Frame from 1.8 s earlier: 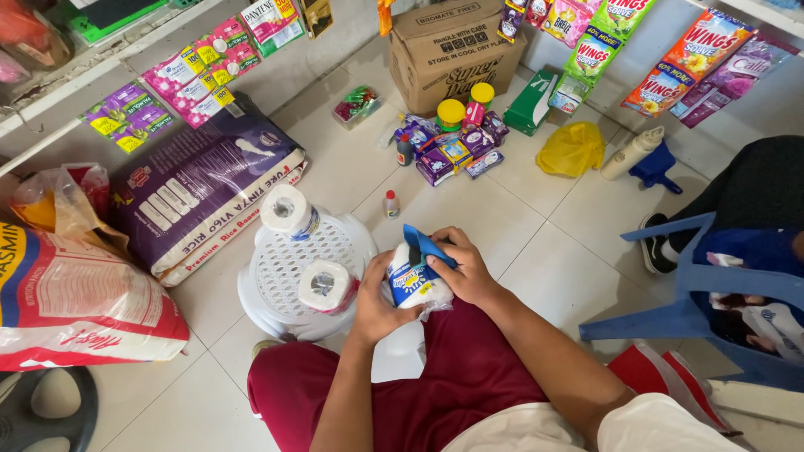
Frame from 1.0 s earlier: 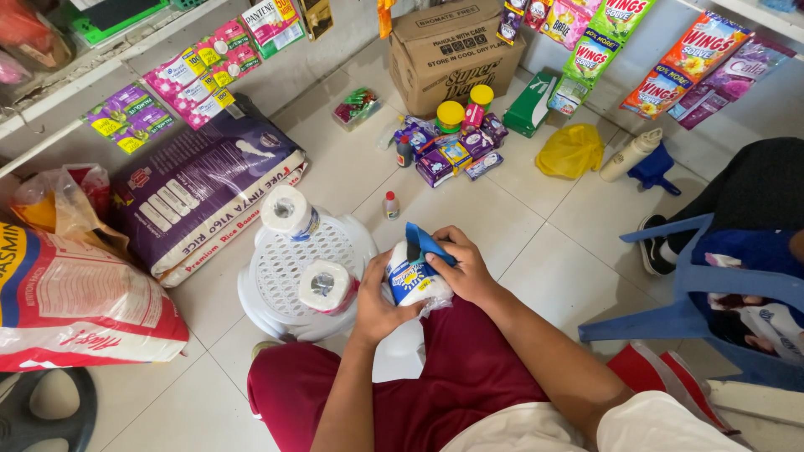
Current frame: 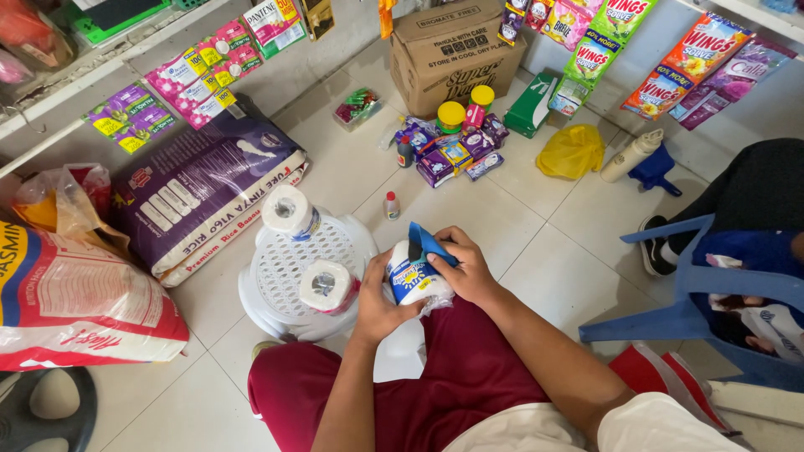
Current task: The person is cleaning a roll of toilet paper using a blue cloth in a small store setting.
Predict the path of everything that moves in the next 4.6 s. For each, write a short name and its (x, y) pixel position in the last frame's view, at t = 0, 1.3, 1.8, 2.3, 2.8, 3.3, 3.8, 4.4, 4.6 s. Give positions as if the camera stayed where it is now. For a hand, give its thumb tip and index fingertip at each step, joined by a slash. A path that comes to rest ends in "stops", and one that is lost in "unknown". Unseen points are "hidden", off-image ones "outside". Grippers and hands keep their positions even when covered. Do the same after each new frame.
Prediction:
right hand: (427, 256)/(426, 255) (435, 267)/(438, 269) (436, 266)/(437, 268) (434, 264)/(434, 264) (432, 258)/(430, 256) (434, 250)/(438, 243) (432, 259)/(430, 251) stops

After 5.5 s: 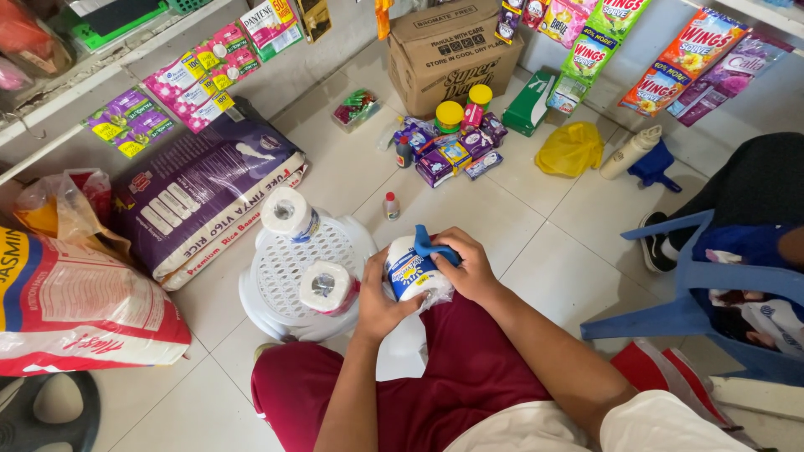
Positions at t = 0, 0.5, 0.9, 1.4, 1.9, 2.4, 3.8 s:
blue cloth: (432, 246) (432, 247) (436, 257) (437, 244) (435, 244) (435, 250) (433, 266)
right hand: (432, 255)/(429, 248) (433, 256)/(430, 249) (436, 263)/(433, 259) (435, 248)/(435, 252) (432, 252)/(432, 249) (438, 257)/(432, 251) (418, 301)/(414, 256)

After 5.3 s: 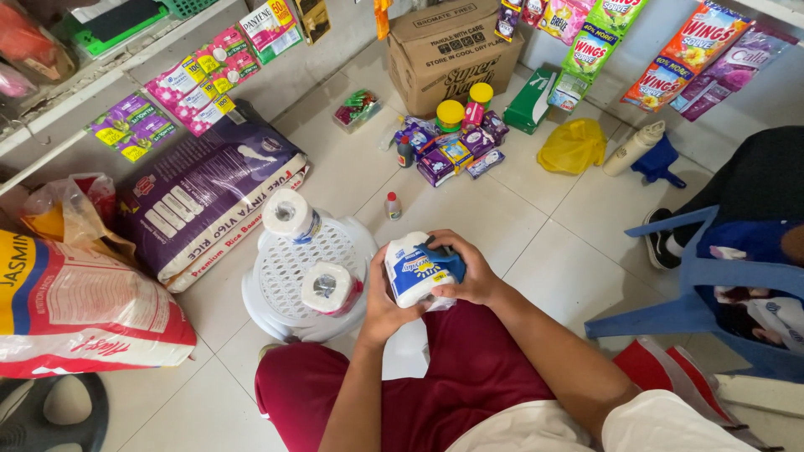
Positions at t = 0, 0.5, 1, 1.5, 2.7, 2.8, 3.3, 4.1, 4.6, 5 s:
blue cloth: (447, 262) (447, 263) (451, 269) (407, 283) (432, 257) (432, 255) (438, 250) (443, 240) (443, 253) (444, 259)
left hand: (431, 309)/(390, 245) (430, 311)/(391, 246) (436, 303)/(399, 247) (434, 316)/(405, 253) (435, 318)/(405, 256) (434, 318)/(404, 256) (433, 308)/(394, 245) (433, 305)/(390, 244) (431, 311)/(396, 246) (434, 312)/(400, 245)
right hand: (430, 297)/(429, 248) (429, 296)/(425, 250) (462, 277)/(448, 265) (412, 272)/(410, 261) (421, 282)/(414, 256) (419, 306)/(411, 268) (421, 311)/(419, 258) (441, 262)/(432, 238) (434, 282)/(423, 257) (440, 286)/(427, 270)

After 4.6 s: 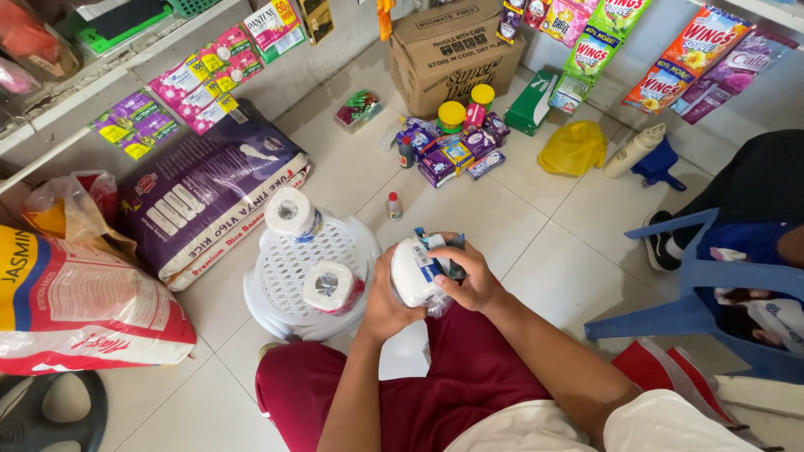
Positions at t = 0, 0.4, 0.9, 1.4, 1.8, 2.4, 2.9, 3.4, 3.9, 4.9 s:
toilet paper roll with blue label: (417, 272) (419, 273) (416, 271) (416, 268) (415, 267) (413, 267) (415, 272) (416, 273) (407, 279) (267, 327)
blue cloth: (443, 251) (444, 257) (440, 273) (426, 299) (426, 293) (429, 277) (437, 254) (438, 251) (428, 288) (269, 276)
left hand: (431, 309)/(397, 244) (434, 310)/(401, 243) (432, 310)/(399, 243) (434, 309)/(399, 243) (437, 309)/(399, 242) (435, 306)/(399, 244) (428, 308)/(400, 248) (430, 310)/(403, 249) (427, 318)/(396, 256) (300, 359)/(226, 324)
right hand: (434, 279)/(424, 255) (440, 283)/(428, 267) (434, 299)/(422, 290) (424, 320)/(414, 315) (423, 311)/(413, 307) (425, 296)/(417, 294) (428, 267)/(419, 264) (424, 269)/(418, 256) (422, 312)/(415, 305) (305, 312)/(285, 291)

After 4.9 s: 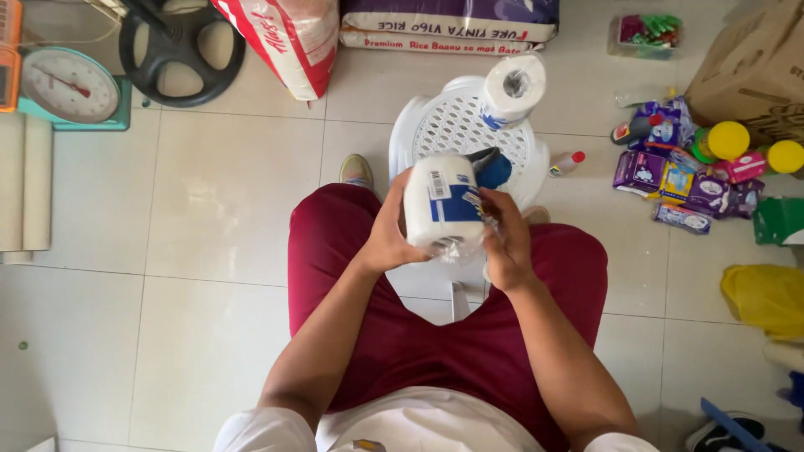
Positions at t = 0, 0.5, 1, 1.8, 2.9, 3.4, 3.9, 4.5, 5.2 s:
toilet paper roll with blue label: (443, 205) (431, 203) outside hidden hidden hidden hidden hidden hidden
left hand: (443, 260)/(419, 164) (386, 173)/(402, 179) outside unknown

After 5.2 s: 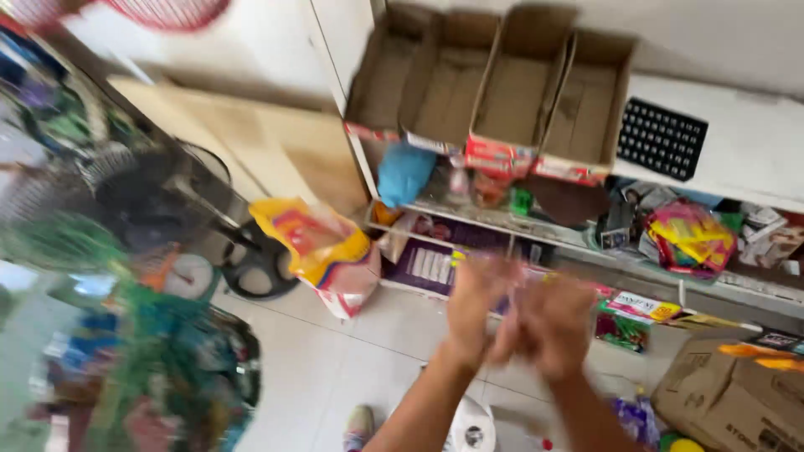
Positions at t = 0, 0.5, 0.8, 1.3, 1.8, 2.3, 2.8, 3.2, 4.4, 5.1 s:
left hand: (515, 312)/(519, 279) outside outside outside outside outside outside outside outside outside
right hand: (530, 318)/(527, 317) outside outside outside outside outside outside outside outside outside

